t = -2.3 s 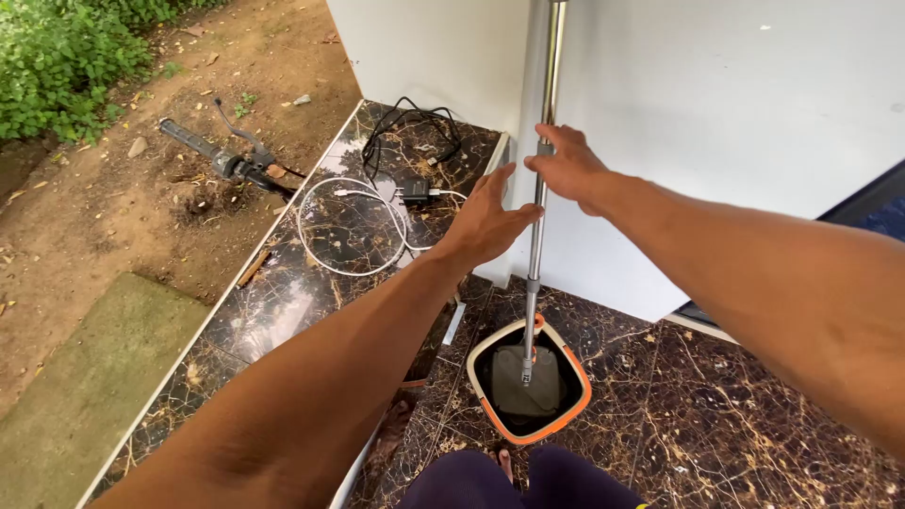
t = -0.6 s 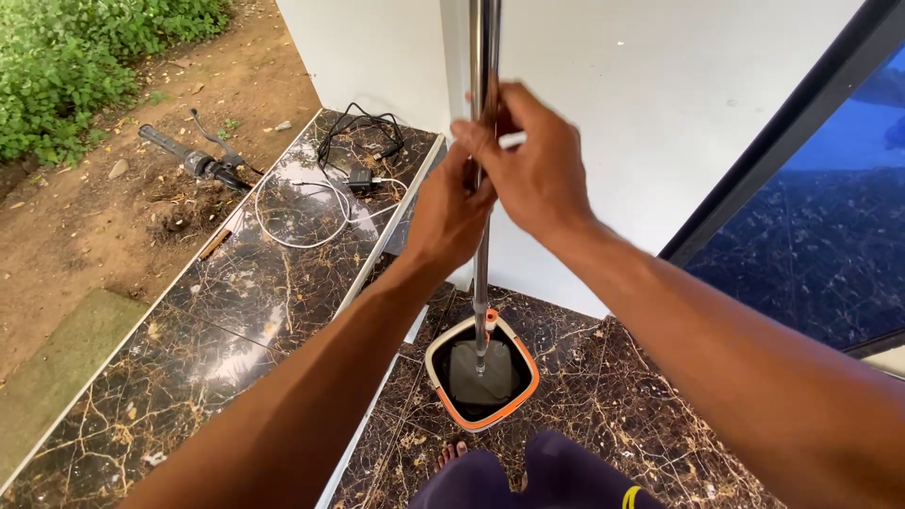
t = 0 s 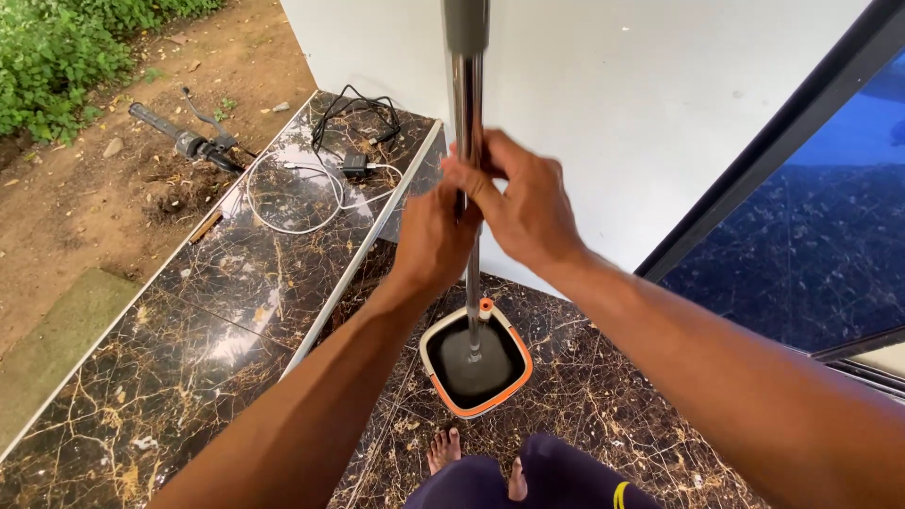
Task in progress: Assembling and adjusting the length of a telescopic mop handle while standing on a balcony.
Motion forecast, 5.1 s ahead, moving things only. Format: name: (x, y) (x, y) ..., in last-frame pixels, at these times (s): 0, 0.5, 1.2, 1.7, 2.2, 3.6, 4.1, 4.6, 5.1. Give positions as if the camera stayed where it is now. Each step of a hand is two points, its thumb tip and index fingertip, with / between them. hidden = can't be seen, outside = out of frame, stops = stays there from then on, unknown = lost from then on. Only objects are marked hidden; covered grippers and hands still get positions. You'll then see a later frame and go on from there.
spin mop with steel telescopic handle and grey square head: (470, 219) (464, 225) (470, 214) (463, 231) (475, 195) (495, 201) (479, 237) (481, 244) (498, 193)
left hand: (476, 195)/(471, 202) (475, 233)/(469, 241) (482, 226)/(476, 228) (475, 254)/(477, 240) (478, 158)/(480, 159) (498, 145)/(493, 162) (487, 243)/(486, 233) (497, 258)/(490, 251) (500, 134)/(504, 115)
right hand: (453, 165)/(454, 168) (447, 213)/(450, 206) (457, 206)/(455, 203) (449, 241)/(449, 231) (453, 140)/(448, 131) (478, 104)/(475, 99) (470, 234)/(464, 230) (467, 244)/(462, 220) (481, 100)/(475, 112)

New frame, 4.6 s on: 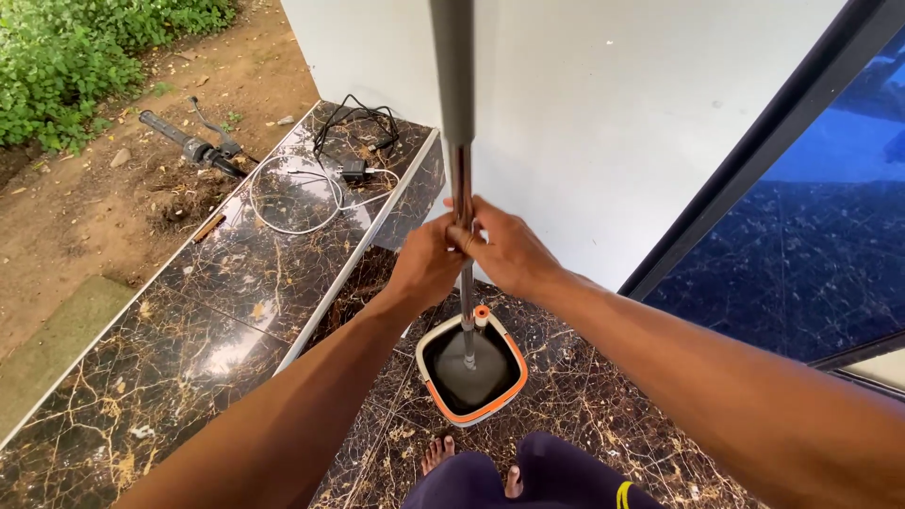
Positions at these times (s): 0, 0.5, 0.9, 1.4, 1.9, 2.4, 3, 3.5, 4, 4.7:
spin mop with steel telescopic handle and grey square head: (464, 233) (473, 177) (466, 216) (463, 223) (471, 184) (462, 233) (468, 166) (454, 220) (443, 240) (462, 220)
left hand: (479, 247)/(473, 242) (474, 125)/(479, 109) (466, 214)/(469, 202) (476, 236)/(478, 225) (471, 149)/(471, 135) (469, 244)/(468, 239) (484, 76)/(477, 77) (455, 184)/(457, 186) (459, 254)/(459, 247) (463, 201)/(465, 197)
right hand: (449, 230)/(446, 210) (452, 90)/(451, 104) (454, 199)/(451, 196) (452, 216)/(450, 224) (448, 129)/(442, 129) (452, 228)/(448, 230) (440, 29)/(456, 62) (433, 175)/(434, 174) (431, 244)/(431, 240) (448, 193)/(447, 193)

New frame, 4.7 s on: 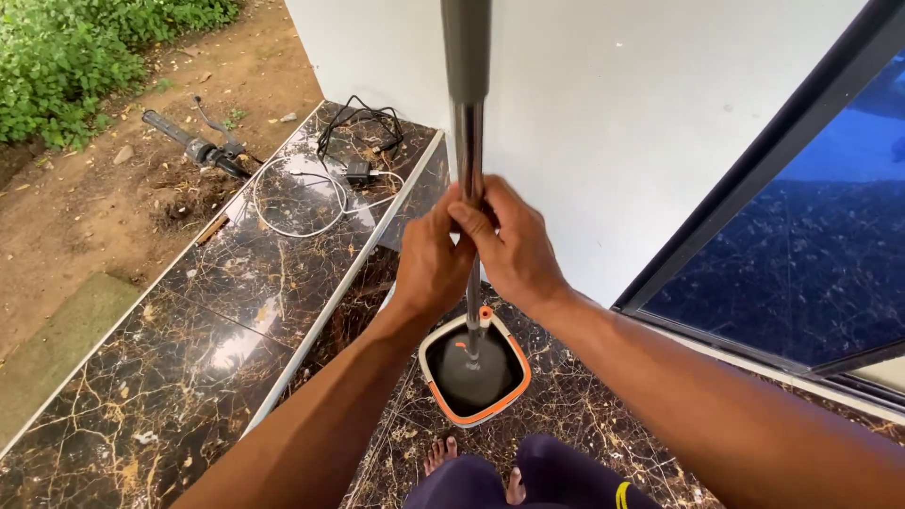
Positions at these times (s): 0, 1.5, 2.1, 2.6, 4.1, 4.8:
spin mop with steel telescopic handle and grey square head: (471, 233) (536, 231) (572, 289) outside hidden hidden
left hand: (472, 213)/(474, 208) (514, 289)/(492, 248) (586, 267)/(586, 248) outside unknown
right hand: (458, 207)/(456, 206) (520, 244)/(524, 236) (564, 266)/(593, 219) outside unknown

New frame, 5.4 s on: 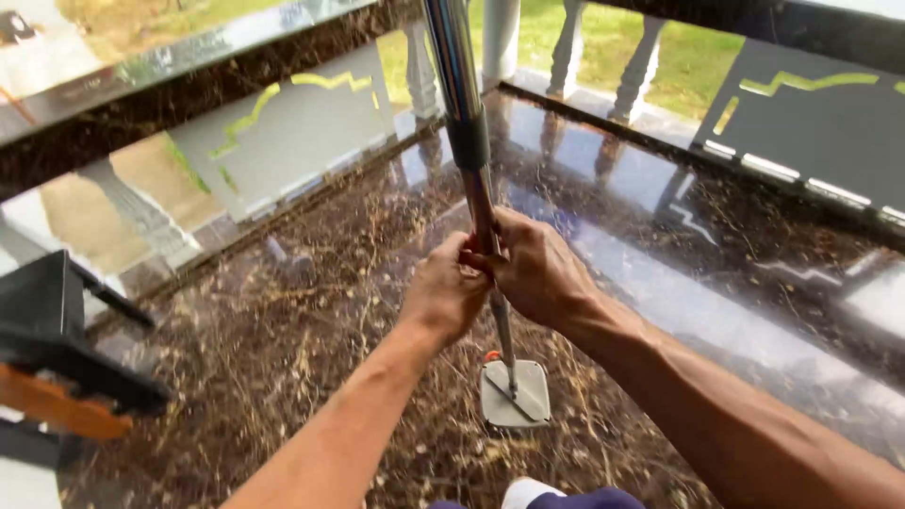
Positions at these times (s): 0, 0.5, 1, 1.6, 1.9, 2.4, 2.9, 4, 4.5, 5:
spin mop with steel telescopic handle and grey square head: (489, 247) (432, 74) outside outside outside outside outside outside outside outside
left hand: (491, 268)/(489, 260) (431, 87)/(434, 79) outside outside outside outside outside outside outside outside
right hand: (479, 246)/(484, 250) (427, 66)/(428, 68) outside outside outside outside outside outside outside outside

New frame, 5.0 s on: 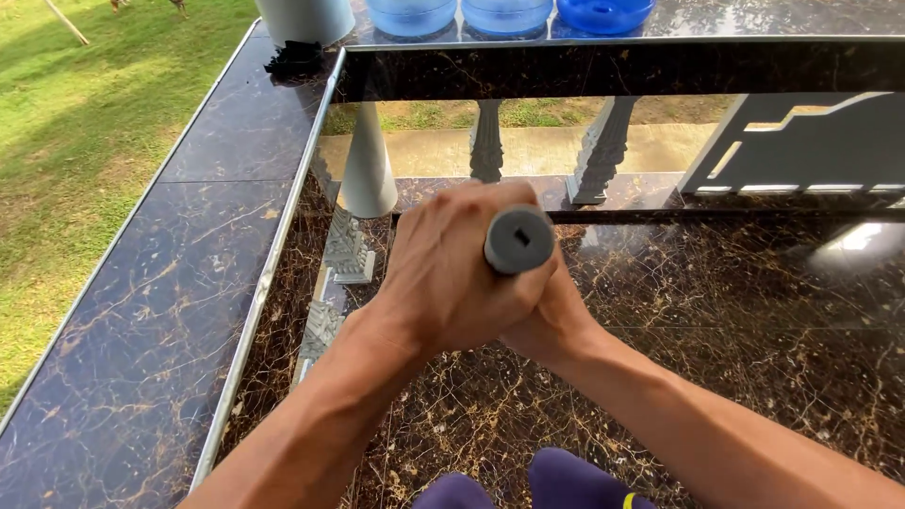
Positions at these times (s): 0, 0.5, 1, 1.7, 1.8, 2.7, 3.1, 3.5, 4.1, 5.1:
spin mop with steel telescopic handle and grey square head: (512, 247) (464, 293) (460, 301) (433, 312) (427, 310) (430, 227) (425, 228) (452, 233) (445, 270) (453, 238)
left hand: (539, 253)/(517, 252) (490, 275)/(487, 259) (484, 284)/(488, 269) (466, 306)/(463, 276) (458, 308)/(463, 276) (458, 268)/(449, 246) (447, 222)/(441, 227) (465, 160)/(460, 164) (466, 311)/(471, 301) (475, 213)/(465, 229)
right hand: (454, 289)/(459, 265) (436, 296)/(435, 280) (433, 310)/(435, 287) (402, 319)/(413, 313) (397, 323)/(409, 316) (377, 228)/(405, 233) (461, 278)/(469, 252) (440, 314)/(454, 284) (418, 257)/(424, 241) (473, 364)/(481, 331)

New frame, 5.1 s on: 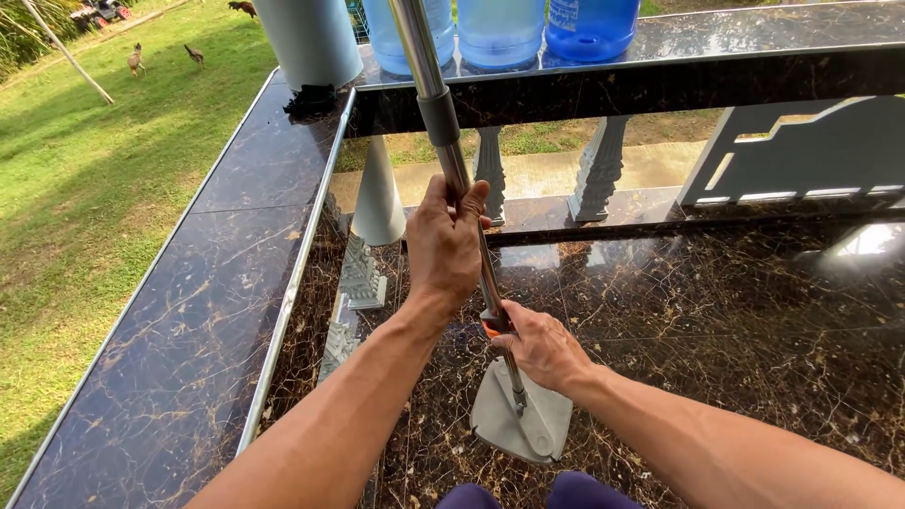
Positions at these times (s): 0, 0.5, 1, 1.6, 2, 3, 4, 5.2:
spin mop with steel telescopic handle and grey square head: (467, 219) (461, 231) (481, 220) (414, 249) (415, 216) (465, 261) (476, 282) (477, 263)
left hand: (486, 188)/(478, 206) (475, 196)/(473, 210) (501, 275)/(493, 284) (350, 128)/(383, 98) (420, 195)/(419, 203) (496, 246)/(480, 254) (491, 260)/(491, 258) (489, 260)/(489, 243)
right hand: (490, 336)/(496, 309) (494, 338)/(489, 327) (442, 157)/(454, 127) (422, 296)/(423, 282) (414, 274)/(416, 272) (427, 286)/(437, 289) (445, 303)/(448, 285) (437, 290)/(439, 276)

